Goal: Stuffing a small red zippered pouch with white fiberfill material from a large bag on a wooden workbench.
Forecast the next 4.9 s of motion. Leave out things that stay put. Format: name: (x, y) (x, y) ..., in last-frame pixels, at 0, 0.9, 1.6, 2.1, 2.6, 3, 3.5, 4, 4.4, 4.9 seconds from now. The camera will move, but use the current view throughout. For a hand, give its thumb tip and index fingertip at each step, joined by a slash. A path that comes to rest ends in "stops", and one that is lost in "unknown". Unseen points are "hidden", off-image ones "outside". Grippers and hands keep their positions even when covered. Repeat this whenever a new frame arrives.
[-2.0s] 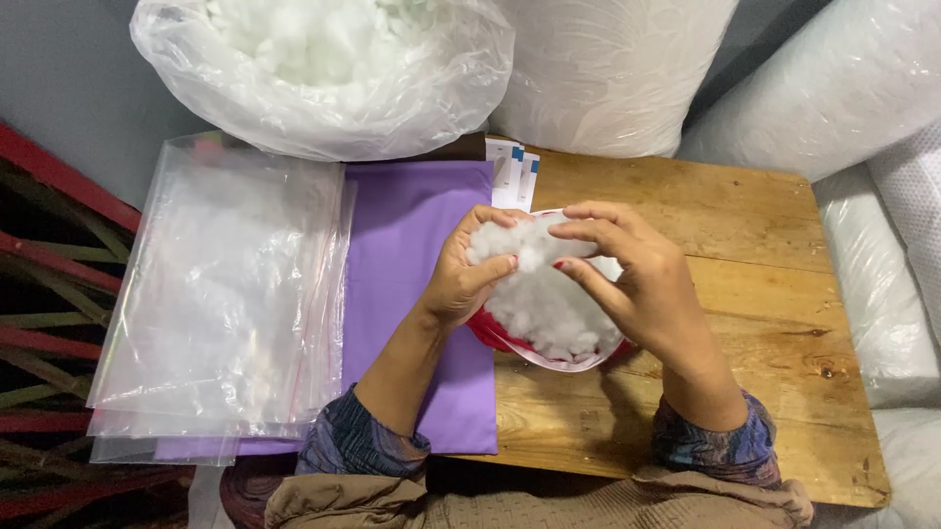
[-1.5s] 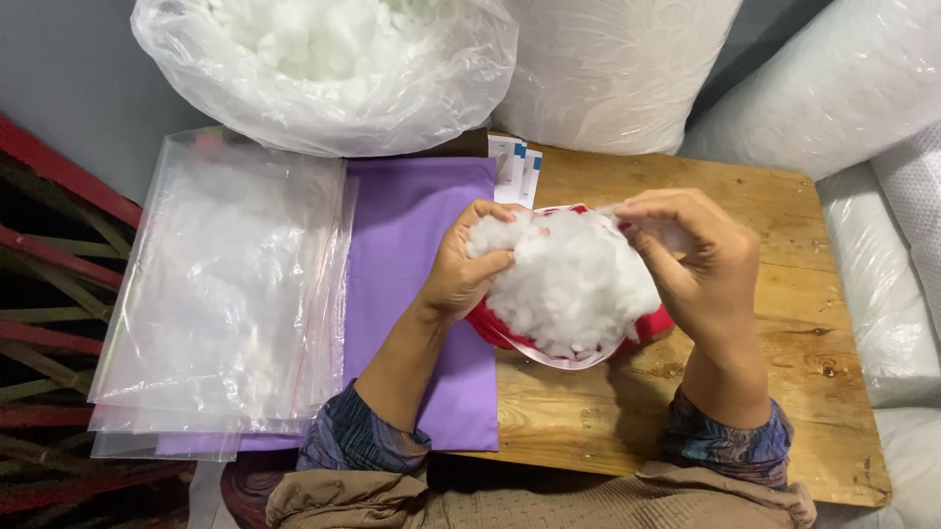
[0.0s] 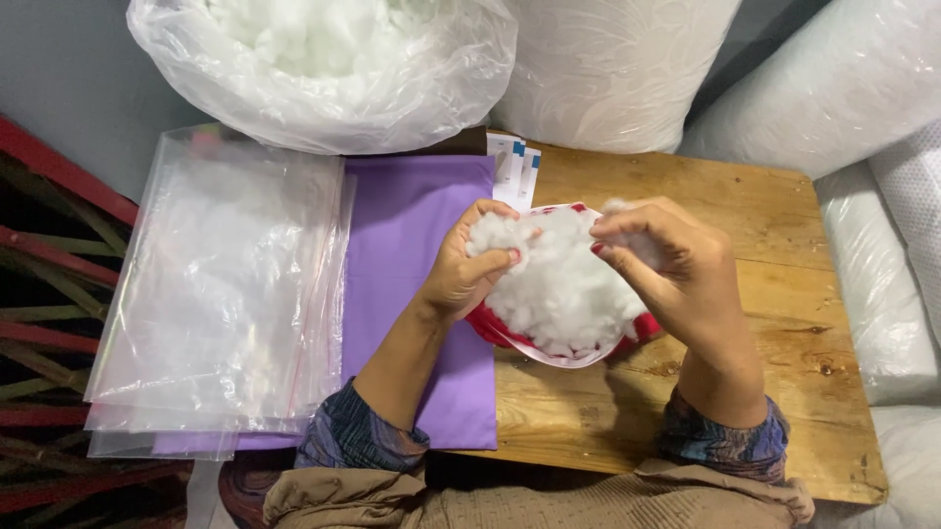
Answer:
clump of white fiberfill: (503, 235) (501, 238) (498, 238) (495, 231) (510, 232) (527, 233) (528, 242) (509, 232) (520, 230) (495, 230)
right hand: (594, 248)/(595, 236) (629, 258)/(645, 251) (531, 291)/(515, 235) (597, 254)/(604, 241) (512, 281)/(511, 232) (568, 252)/(568, 240) (553, 267)/(548, 245) (626, 247)/(620, 234) (594, 240)/(597, 214) (682, 213)/(702, 196)

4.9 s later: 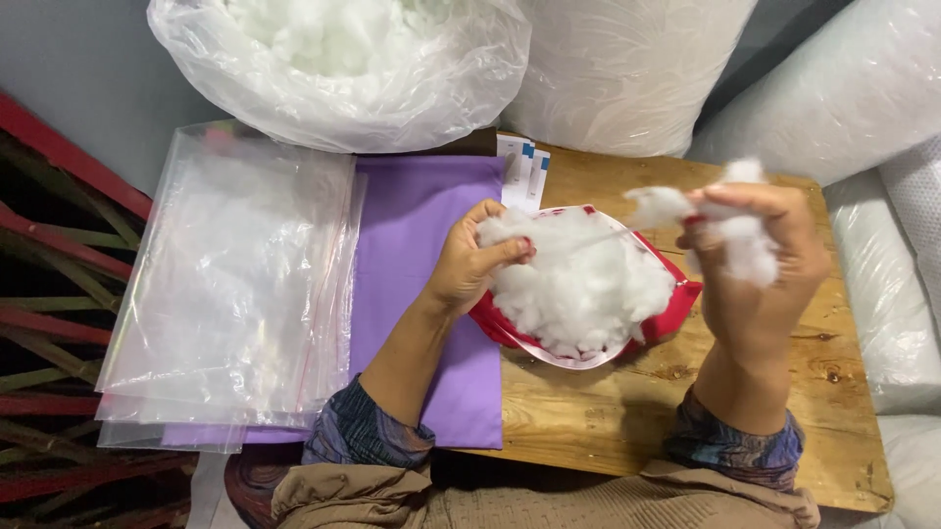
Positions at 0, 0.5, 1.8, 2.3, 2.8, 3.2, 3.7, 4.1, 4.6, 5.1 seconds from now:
clump of white fiberfill: (507, 229) (489, 202) (565, 254) (568, 256) (547, 272) (577, 246) (571, 263) (581, 255) (576, 267) (580, 267)
left hand: (526, 246)/(505, 218) (493, 210)/(471, 198) (524, 238)/(520, 227) (527, 240)/(514, 228) (521, 229)/(505, 217) (523, 238)/(518, 224) (525, 239)/(506, 226) (531, 246)/(526, 225) (521, 232)/(521, 225) (546, 265)/(540, 263)
right hand: (697, 215)/(717, 199) (772, 257)/(832, 221) (586, 273)/(583, 230) (587, 263)/(586, 243) (588, 307)/(559, 290) (582, 262)/(585, 252) (578, 295)/(565, 234) (585, 262)/(587, 241) (575, 283)/(579, 262) (585, 274)/(575, 258)

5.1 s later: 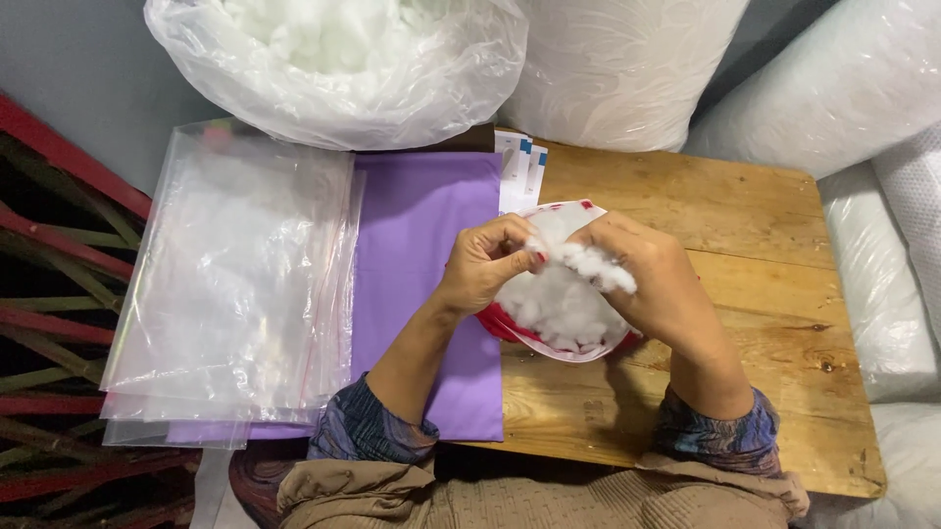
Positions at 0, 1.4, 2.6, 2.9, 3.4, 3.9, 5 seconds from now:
left hand: (546, 258)/(540, 256) (561, 321)/(540, 254) (560, 285)/(558, 240) (555, 271)/(543, 243) (579, 270)/(574, 241) (527, 306)/(554, 239) (562, 276)/(566, 230)
right hand: (585, 266)/(575, 251) (546, 311)/(552, 254) (542, 281)/(539, 249) (557, 260)/(556, 233) (572, 266)/(571, 238) (559, 282)/(561, 244) (563, 286)/(566, 239)

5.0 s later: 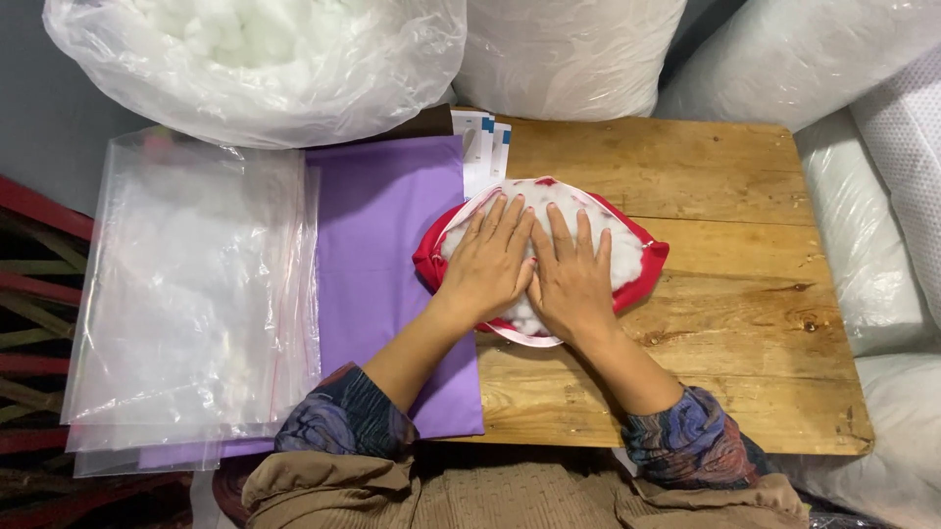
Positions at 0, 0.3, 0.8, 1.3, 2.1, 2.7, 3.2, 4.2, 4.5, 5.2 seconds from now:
left hand: (531, 260)/(531, 212) (521, 259)/(515, 221) (562, 238)/(551, 192) (532, 239)/(525, 204) (370, 94)/(328, 26) (205, 9)/outside outside outside (316, 21)/(330, 19) outside
right hand: (532, 270)/(531, 221) (530, 264)/(536, 216) (556, 270)/(556, 210) (541, 247)/(547, 215) (399, 135)/(392, 55) outside outside outside outside outside

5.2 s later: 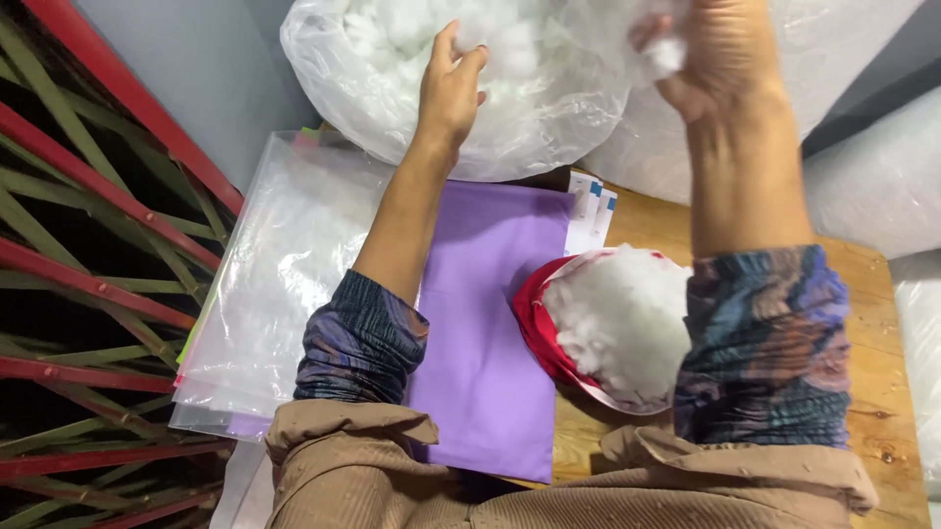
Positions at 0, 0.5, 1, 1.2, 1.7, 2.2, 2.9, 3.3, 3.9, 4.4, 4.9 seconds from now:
clump of white fiberfill: (654, 41) (700, 222) (669, 260) (675, 269) (683, 289) (661, 285) (665, 284) (669, 295) (660, 314) (679, 318) (683, 313)
left hand: (477, 49)/(456, 21) (602, 180)/(588, 127) (726, 286)/(701, 208) (705, 301)/(706, 233) (672, 312)/(707, 267) (658, 304)/(689, 270) (652, 302)/(693, 260) (658, 315)/(709, 239) (611, 317)/(671, 341) (681, 338)/(714, 287) (661, 328)/(707, 244)
right hand: outside (699, 230)/(712, 223) (641, 292)/(676, 239) (663, 323)/(688, 245) (722, 311)/(728, 267) (755, 333)/(759, 321) (787, 334)/(822, 319) (703, 326)/(712, 312) (790, 352)/(798, 344) (723, 324)/(718, 311) (727, 342)/(733, 338)

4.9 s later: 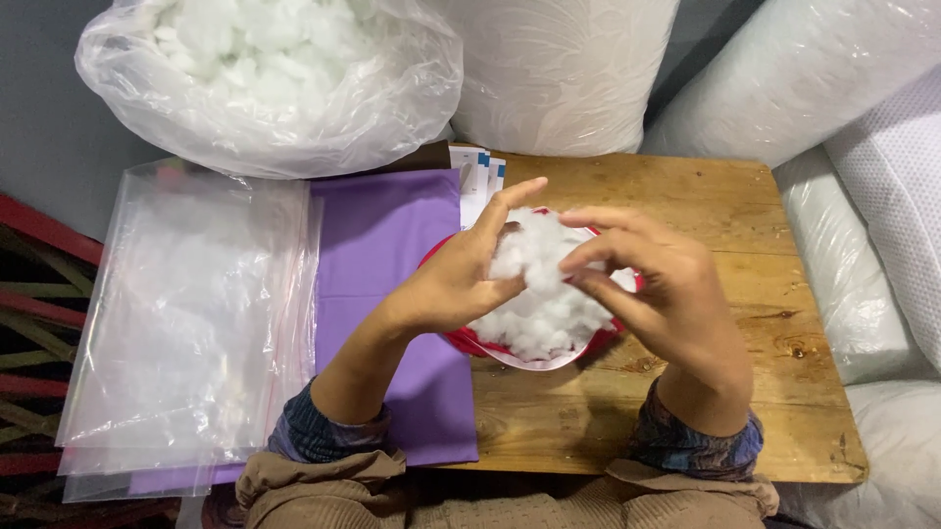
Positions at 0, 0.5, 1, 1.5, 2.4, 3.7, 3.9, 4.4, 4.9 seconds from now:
clump of white fiberfill: (529, 260) (583, 257) (535, 245) (558, 227) (544, 239) (494, 226) (487, 217) (516, 219) (530, 225)
left hand: (520, 280)/(542, 186) (510, 275)/(533, 173) (524, 245)/(516, 164) (495, 207)/(491, 175) (446, 172)/(432, 147) (490, 196)/(482, 179) (487, 193)/(481, 177) (522, 232)/(518, 189) (528, 241)/(526, 196)
right hand: (568, 278)/(569, 273) (644, 263)/(672, 233) (574, 277)/(572, 209) (662, 241)/(662, 228) (646, 277)/(652, 259) (530, 263)/(538, 248) (543, 273)/(544, 223) (565, 228)/(562, 227) (577, 245)/(588, 242)

